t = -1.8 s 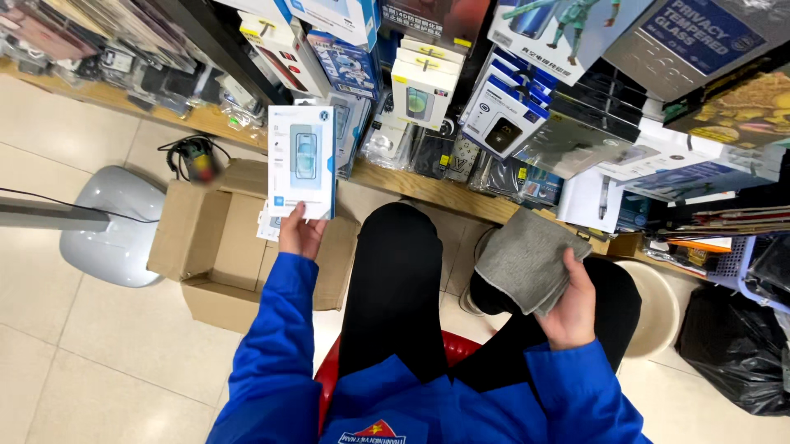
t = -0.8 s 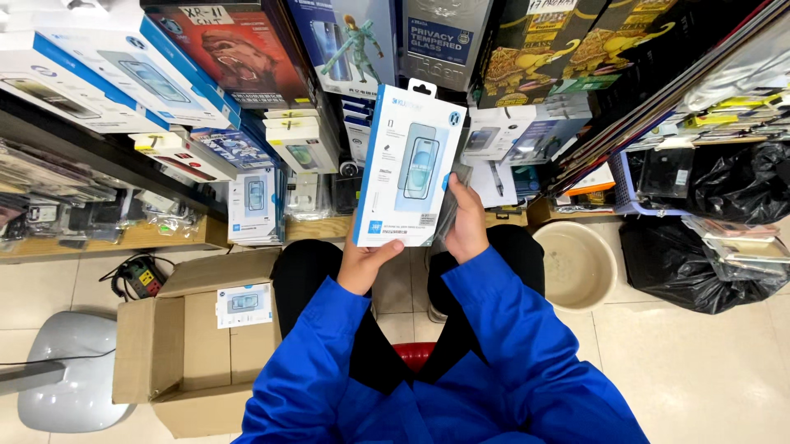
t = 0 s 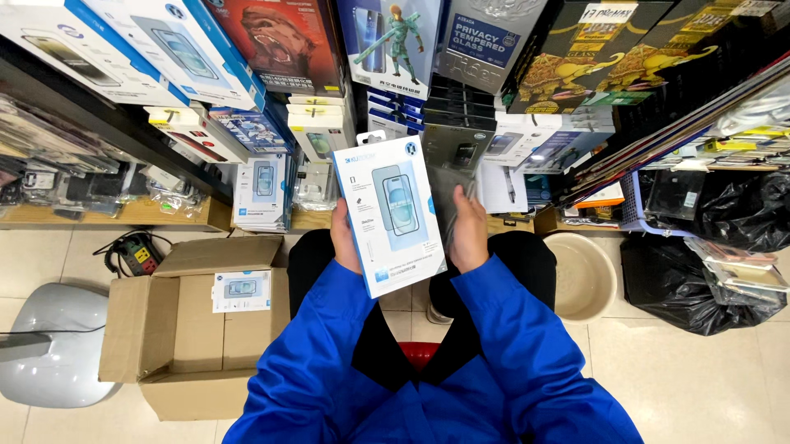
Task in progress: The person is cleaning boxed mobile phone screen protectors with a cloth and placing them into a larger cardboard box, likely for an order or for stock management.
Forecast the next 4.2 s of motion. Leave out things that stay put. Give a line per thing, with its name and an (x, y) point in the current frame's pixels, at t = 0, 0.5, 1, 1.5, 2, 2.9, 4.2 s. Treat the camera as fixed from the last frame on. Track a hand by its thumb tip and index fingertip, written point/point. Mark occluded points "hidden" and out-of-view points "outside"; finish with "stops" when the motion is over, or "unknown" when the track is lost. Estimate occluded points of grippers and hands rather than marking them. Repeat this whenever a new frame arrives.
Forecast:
white and blue screen protector box: (391, 213) (395, 235) (376, 202) (366, 205) (418, 243) (402, 232) (374, 212)
grey cleaning cloth: (449, 203) (383, 192) (372, 254) (450, 262) (412, 200) (391, 235) (412, 203)
left hand: (344, 197)/(377, 183) (354, 198)/(393, 184) (331, 197)/(376, 173) (324, 189)/(361, 167) (384, 219)/(410, 211) (358, 205)/(400, 201) (348, 218)/(370, 180)
right hand: (459, 186)/(453, 183) (372, 229)/(365, 182) (359, 294)/(342, 256) (470, 262)/(468, 251) (406, 241)/(387, 198) (378, 286)/(357, 240) (396, 222)/(406, 184)

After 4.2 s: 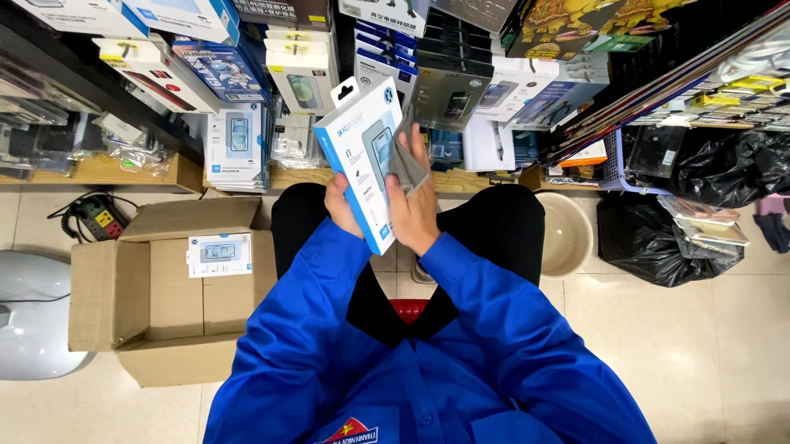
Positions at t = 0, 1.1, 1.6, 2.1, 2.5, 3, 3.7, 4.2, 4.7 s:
white and blue screen protector box: (368, 164) (402, 190) (391, 182) (369, 167) (398, 179) (430, 203) (419, 225) (416, 231) (418, 224)
grey cleaning cloth: (409, 154) (388, 153) (430, 146) (419, 219) (464, 218) (462, 213) (477, 188) (456, 202) (452, 217)
left hand: (341, 170)/(362, 129) (365, 201)/(356, 154) (355, 176)/(386, 154) (315, 157)/(355, 120) (386, 207)/(391, 139) (419, 267)/(433, 172) (402, 262)/(442, 181) (409, 250)/(452, 181) (409, 254)/(443, 174)
right hand: (392, 174)/(403, 133) (359, 209)/(351, 156) (411, 177)/(431, 128) (408, 244)/(412, 207) (480, 225)/(460, 209) (452, 239)/(442, 195) (471, 196)/(457, 169) (449, 198)/(442, 177) (441, 216)/(436, 195)

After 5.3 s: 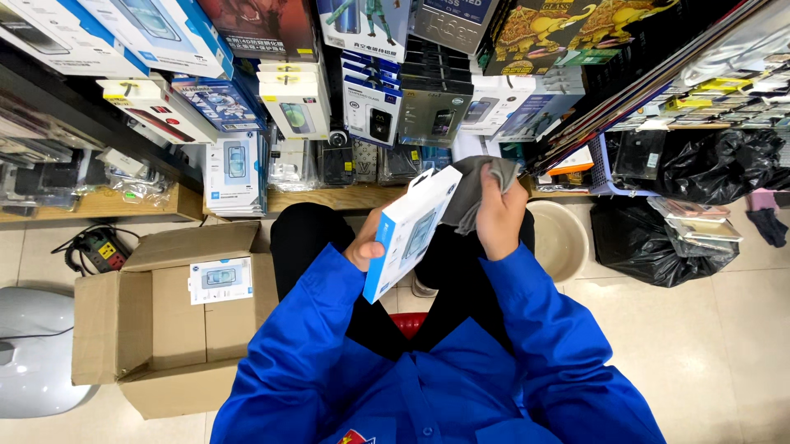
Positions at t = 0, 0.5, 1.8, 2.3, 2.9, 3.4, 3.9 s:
white and blue screen protector box: (412, 234) (411, 248) (411, 245) (399, 207) (394, 201) (413, 215) (428, 230)
grey cleaning cloth: (475, 189) (451, 178) (485, 183) (456, 189) (476, 219) (460, 221) (467, 179)
left hand: (384, 254)/(424, 190) (377, 234)/(425, 203) (398, 251)/(434, 194) (447, 240)/(431, 178) (438, 235)/(416, 173) (433, 251)/(413, 170) (426, 294)/(427, 201)
right hand: (496, 170)/(480, 184) (447, 185)/(429, 186) (494, 164)/(482, 179) (457, 209)/(448, 187) (475, 218)/(466, 213) (467, 235)/(448, 220) (468, 184)/(453, 175)

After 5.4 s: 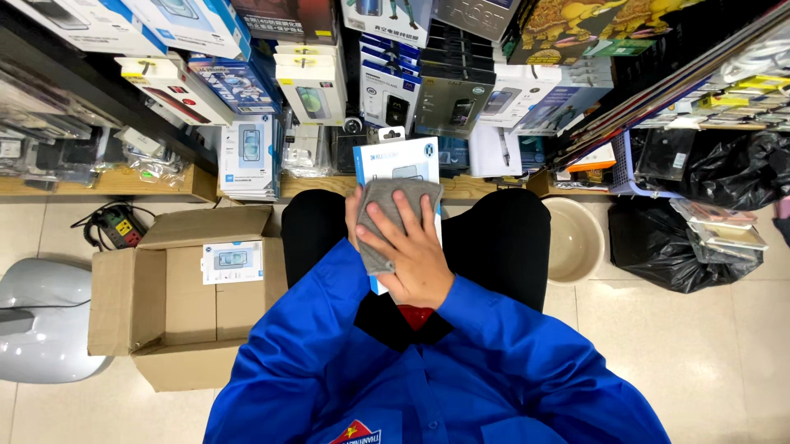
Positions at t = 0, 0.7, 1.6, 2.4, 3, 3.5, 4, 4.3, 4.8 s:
white and blue screen protector box: (400, 210) (386, 205) (400, 223) (376, 189) (399, 216) (377, 193) (368, 203) (397, 228) (386, 207)
grey cleaning cloth: (395, 218) (443, 231) (397, 220) (416, 278) (394, 182) (384, 239) (447, 250) (387, 181) (379, 253)
left hand: (364, 192)/(394, 178) (383, 179)/(367, 144) (383, 175)/(390, 154) (348, 152)/(345, 142) (386, 170)/(373, 151) (353, 157)/(359, 150) (314, 151)/(351, 139) (342, 157)/(382, 153) (331, 154)/(359, 154)
right hand: (371, 277)/(354, 230) (462, 234)/(448, 213) (396, 253)/(381, 219) (428, 302)/(404, 275) (400, 205)/(384, 174) (396, 264)/(372, 234) (475, 229)/(453, 216) (372, 225)/(356, 177) (359, 296)/(341, 264)

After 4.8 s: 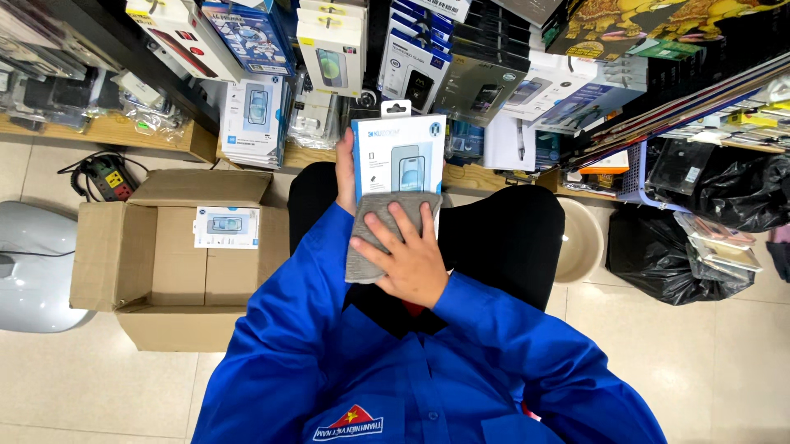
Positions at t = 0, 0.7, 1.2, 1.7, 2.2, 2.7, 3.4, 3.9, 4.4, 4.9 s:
white and blue screen protector box: (399, 185) (382, 139) (420, 181) (402, 158) (382, 139) (433, 186) (401, 157) (393, 153) (402, 149) (392, 145)
grey cleaning cloth: (389, 232) (403, 257) (466, 138) (418, 206) (453, 234) (416, 156) (417, 219) (476, 227) (402, 240) (502, 239)
left hand: (348, 122)/(377, 125) (331, 131)/(375, 115) (382, 162)/(419, 148) (355, 149)/(398, 128) (338, 140)/(372, 115) (386, 165)/(386, 129) (357, 144)/(393, 128) (361, 132)/(391, 120) (362, 127)/(393, 126) (343, 126)/(369, 115)
right hand: (364, 273)/(349, 238) (422, 276)/(389, 245) (454, 174)/(461, 118) (401, 247)/(392, 200) (472, 232)/(455, 214) (401, 198)/(399, 140) (414, 245)/(406, 205) (485, 226)/(473, 205) (376, 283)/(361, 243) (538, 238)/(529, 219)

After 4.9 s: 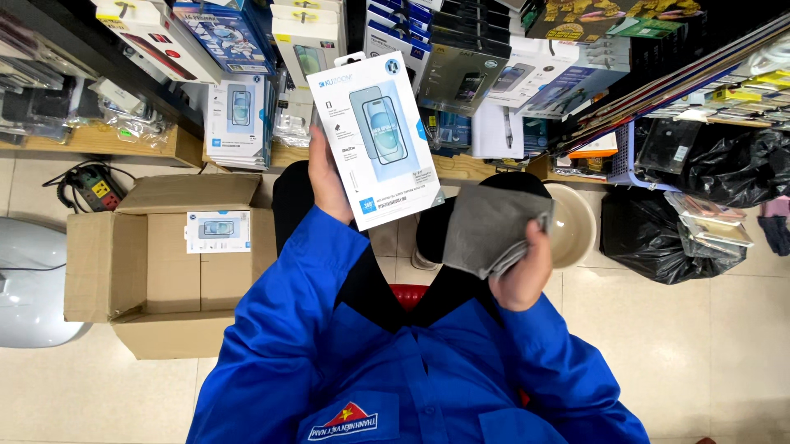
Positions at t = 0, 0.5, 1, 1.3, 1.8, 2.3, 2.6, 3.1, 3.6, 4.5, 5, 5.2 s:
white and blue screen protector box: (375, 141) (411, 199) (372, 144) (365, 138) (415, 202) (408, 196) (404, 193) (405, 179) (385, 146) (401, 159) (378, 135) (388, 142)
grey cleaning cloth: (492, 229) (483, 173) (423, 243) (435, 284) (497, 140) (456, 184) (426, 242) (439, 189) (414, 270) (450, 177) (443, 231) (439, 227)
left hand: (324, 124)/(351, 111) (385, 160)/(404, 157) (346, 129)/(374, 124) (335, 131)/(356, 121) (396, 160)/(410, 160) (395, 155)/(415, 158) (383, 159)/(407, 147) (386, 146)/(401, 136) (363, 133)/(377, 125) (371, 141)/(358, 112) (346, 129)/(334, 107) (360, 137)/(355, 121)
right hand: (528, 226)/(519, 207) (480, 188)/(471, 136) (418, 268)/(410, 217) (442, 298)/(416, 262) (492, 208)/(474, 143) (441, 254)/(424, 194) (435, 291)/(404, 248) (439, 242)/(423, 188) (441, 321)/(399, 271) (454, 201)/(451, 157) (452, 253)/(440, 208) (444, 268)/(431, 210)

